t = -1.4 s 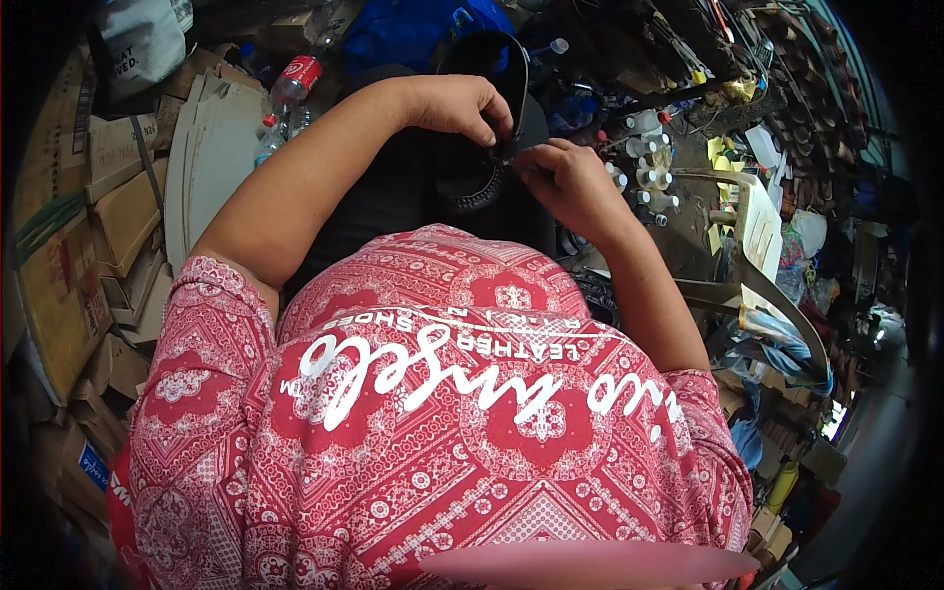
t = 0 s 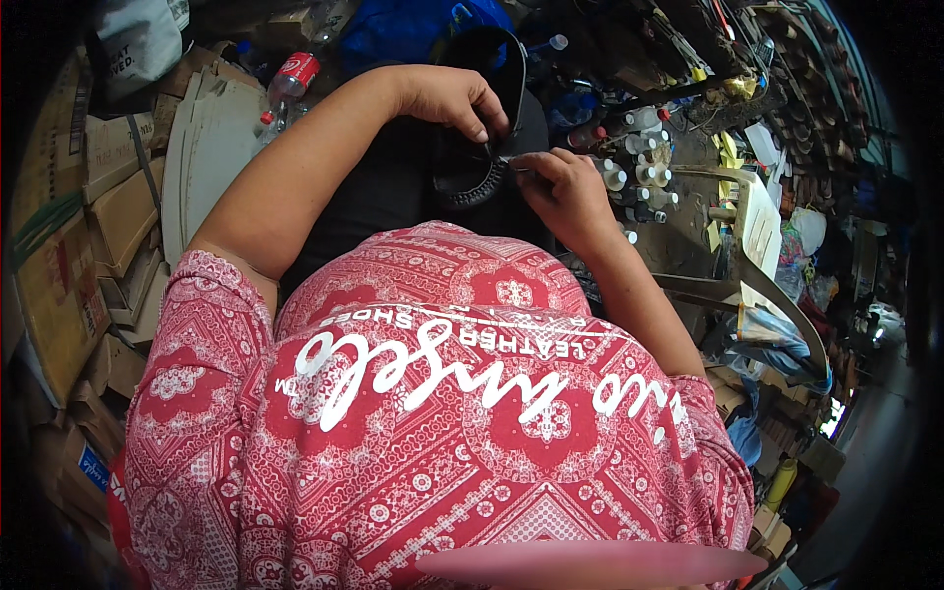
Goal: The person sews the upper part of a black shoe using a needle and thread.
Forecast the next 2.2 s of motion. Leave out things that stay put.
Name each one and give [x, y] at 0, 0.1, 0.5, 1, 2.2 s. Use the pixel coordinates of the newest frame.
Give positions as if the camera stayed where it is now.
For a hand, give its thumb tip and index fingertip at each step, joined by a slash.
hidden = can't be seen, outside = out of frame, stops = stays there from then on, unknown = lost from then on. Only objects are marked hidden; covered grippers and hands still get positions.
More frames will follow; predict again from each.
right hand: [527, 181]/[518, 170] [525, 175]/[516, 163] [524, 172]/[513, 160] [531, 175]/[519, 162] [532, 163]/[519, 154]

